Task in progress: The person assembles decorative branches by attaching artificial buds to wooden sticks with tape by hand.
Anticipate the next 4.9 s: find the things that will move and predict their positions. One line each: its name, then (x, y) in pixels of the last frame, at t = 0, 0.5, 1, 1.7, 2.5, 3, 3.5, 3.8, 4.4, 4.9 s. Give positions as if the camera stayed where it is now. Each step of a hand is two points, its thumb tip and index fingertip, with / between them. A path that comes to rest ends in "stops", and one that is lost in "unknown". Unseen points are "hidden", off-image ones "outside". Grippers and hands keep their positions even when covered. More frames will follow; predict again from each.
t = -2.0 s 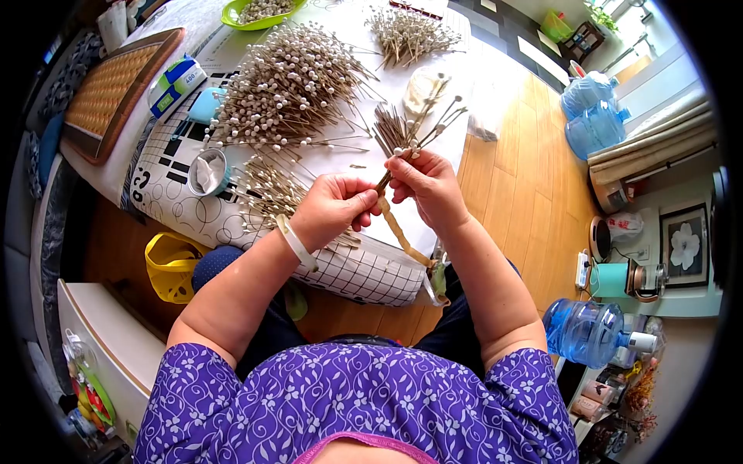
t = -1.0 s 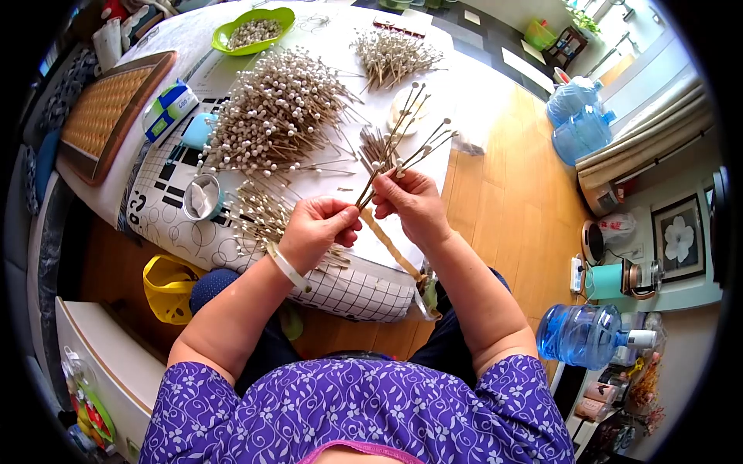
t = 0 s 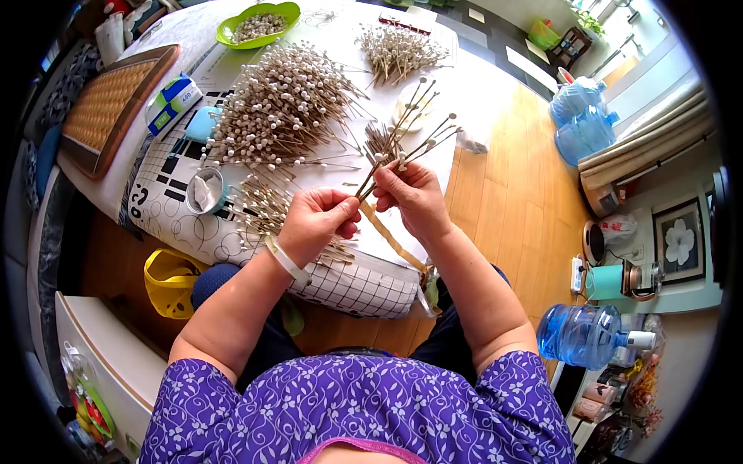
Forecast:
branch of thin stems with white buds: (395, 158) (392, 153) (365, 132) (360, 127) (352, 124) (347, 121) (352, 130) stops
strip of tan tape: (391, 239) (390, 232) (370, 222) (367, 216) stops
thin glue applicator stick: hidden hidden hidden hidden hidden (438, 93) (381, 160) (364, 168) (362, 167) (358, 173)
left hand: (353, 200)/(358, 205) (349, 193)/(352, 200) (327, 178)/(330, 186) (325, 172)/(330, 180) (322, 170)/(327, 176) (320, 165)/(324, 174) (328, 169)/(333, 176) stops
right hand: (383, 171)/(378, 176) (405, 162)/(395, 158) (412, 159)/(417, 157) (445, 92)/(440, 92) (419, 93)/(420, 95) (456, 93)/(456, 95) (404, 163)/(402, 162) (388, 172)/(385, 171) (387, 173)/(385, 172) (385, 180)/(383, 180)

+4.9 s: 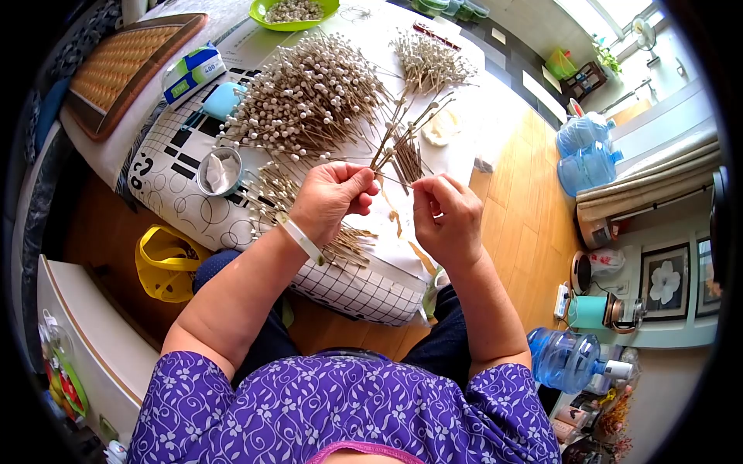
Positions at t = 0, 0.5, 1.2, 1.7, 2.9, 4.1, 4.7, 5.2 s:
branch of thin stems with white buds: (396, 139) (398, 141) (407, 139) (410, 143) (414, 140) (433, 157) (439, 162) (444, 163)
strip of tan tape: (397, 224) (398, 226) (408, 228) (409, 222) (410, 224) (418, 242) (420, 240) (423, 232)
thin glue applicator stick: (398, 181) (402, 181) (466, 123) hidden hidden hidden hidden hidden
small clear glue jar: (440, 125) (440, 125) (440, 125) (440, 125) (422, 108) stops
left hand: (369, 169)/(374, 177) (371, 170)/(374, 180) (371, 172)/(374, 180) (373, 176)/(377, 184) (374, 177)/(378, 185) (387, 196)/(391, 203) (389, 205)/(391, 207) (386, 206)/(387, 199)
right hand: (424, 192)/(423, 192) (427, 194)/(425, 193) (479, 129)/(476, 128) (468, 131)/(467, 126) (448, 120)/(452, 120) (423, 173)/(414, 173) (415, 174)/(405, 175) (419, 171)/(412, 176)

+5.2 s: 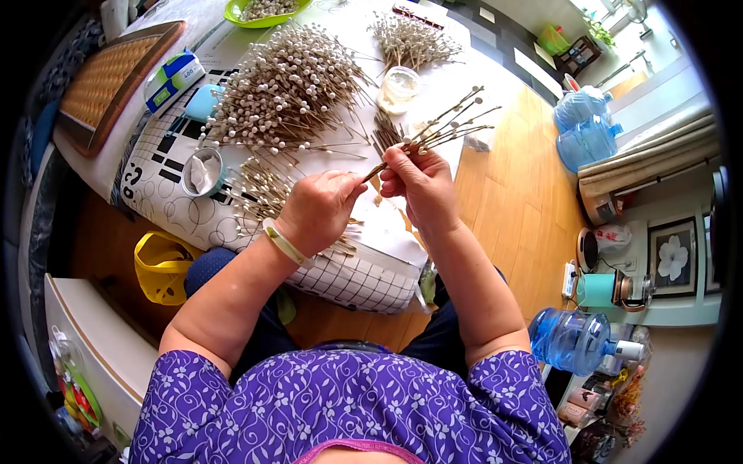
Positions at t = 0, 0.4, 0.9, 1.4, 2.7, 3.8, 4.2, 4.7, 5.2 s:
branch of thin stems with white buds: (420, 140) (416, 144) (413, 144) (406, 126) (412, 145) (406, 138) (399, 133) (403, 127) (393, 127)
strip of tan tape: (403, 215) (398, 212) (376, 199) (378, 200) (384, 219) (390, 219) (387, 211) (394, 215) (405, 228)
left hand: (361, 190)/(362, 183) (364, 192)/(360, 183) (353, 179)/(351, 178) (353, 175)/(355, 186) (365, 192)/(371, 182) (365, 187)/(362, 192) (369, 189)/(364, 189) (370, 186)/(373, 199) (365, 183)/(367, 193)
right hand: (393, 151)/(388, 157) (391, 151)/(385, 160) (367, 183)/(367, 149) (367, 171)/(362, 169) (384, 170)/(379, 181) (378, 176)/(373, 179) (375, 172)/(373, 179) (377, 175)/(374, 180) (381, 178)/(374, 176)

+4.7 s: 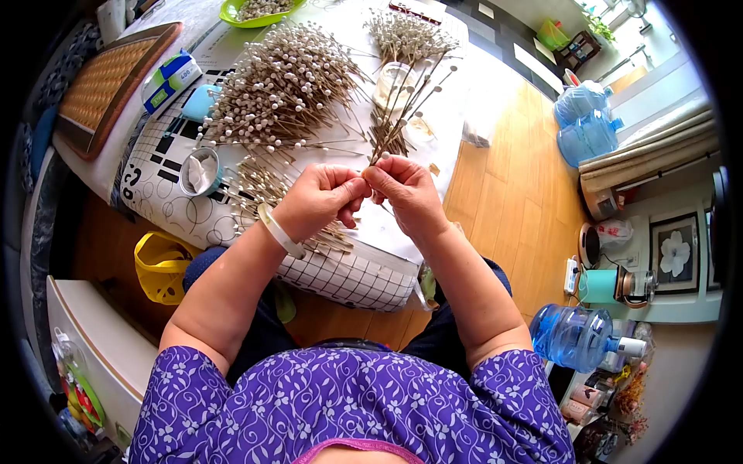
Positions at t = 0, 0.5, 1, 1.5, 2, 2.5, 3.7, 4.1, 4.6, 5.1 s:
branch of thin stems with white buds: (397, 122) (386, 122) (397, 122) (381, 125) (395, 121) (373, 123) (357, 118) (356, 112) (348, 112) (360, 117)
strip of tan tape: (389, 211) (400, 224) (401, 218) (403, 223) (401, 218) (403, 218) hidden hidden hidden hidden
left hand: (365, 183)/(368, 195) (359, 179)/(361, 189) (366, 184)/(365, 189) (360, 181)/(365, 192) (368, 188)/(368, 194) (368, 188)/(371, 196) (368, 175)/(374, 174) (361, 176)/(364, 171) stops
right hand: (371, 171)/(368, 176) (375, 174)/(368, 172) (373, 174)/(372, 177) (375, 173)/(373, 178) (370, 175)/(370, 179) (374, 172)/(373, 177) (359, 188)/(360, 193) (360, 189)/(359, 192) (359, 191)/(360, 195) (356, 196)/(359, 199)

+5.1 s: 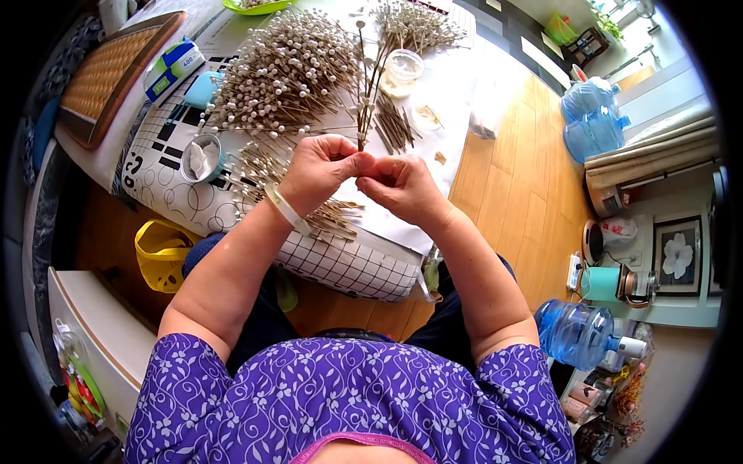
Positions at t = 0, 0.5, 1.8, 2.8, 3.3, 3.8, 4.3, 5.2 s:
branch of thin stems with white buds: (366, 102) (355, 94) (388, 111) (378, 101) (373, 96) (390, 109) (351, 115) (326, 112)
strip of tan tape: hidden hidden hidden hidden hidden hidden (376, 180) (356, 161)
left hand: (367, 157)/(368, 160) (365, 159)/(364, 163) (383, 179)/(382, 182) (382, 180)/(384, 175) (377, 171)/(379, 172) (387, 187)/(389, 187) (374, 162)/(376, 170) (353, 141)/(357, 152)
right hand: (361, 183)/(363, 185) (361, 184)/(362, 188) (380, 200)/(379, 190) (381, 188)/(383, 191) (384, 184)/(385, 185) (382, 155)/(382, 162) (433, 120)/(440, 116) (442, 111)/(446, 111)

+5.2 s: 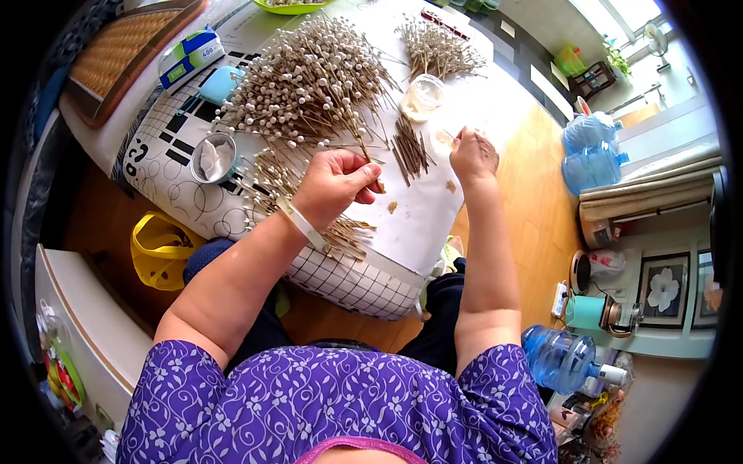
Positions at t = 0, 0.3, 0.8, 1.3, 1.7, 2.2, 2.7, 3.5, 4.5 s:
branch of thin stems with white buds: (355, 132) (346, 126) (345, 125) (347, 127) (347, 127) (347, 127) (360, 119) (416, 114) (442, 120)
strip of tan tape: (380, 186) (377, 172) (376, 168) (377, 168) (377, 169) (377, 170) (378, 183) hidden hidden
thin glue applicator stick: (449, 138) (390, 181) (385, 180) (389, 176) (387, 178) (387, 178) (457, 140) hidden hidden
left hand: (380, 165)/(381, 176) (373, 152)/(375, 163) (372, 149)/(374, 160) (374, 150)/(376, 160) (373, 149)/(376, 160) (373, 148)/(374, 159) (383, 160)/(381, 169) (394, 185)/(394, 190) (398, 190)/(402, 202)
right hand: (459, 141)/(463, 141) (405, 189)/(410, 189) (399, 191)/(403, 191) (404, 187)/(406, 187) (401, 189)/(403, 189) (400, 189)/(403, 188) (462, 146)/(466, 148) (390, 156)/(394, 173) (413, 161)/(399, 173)

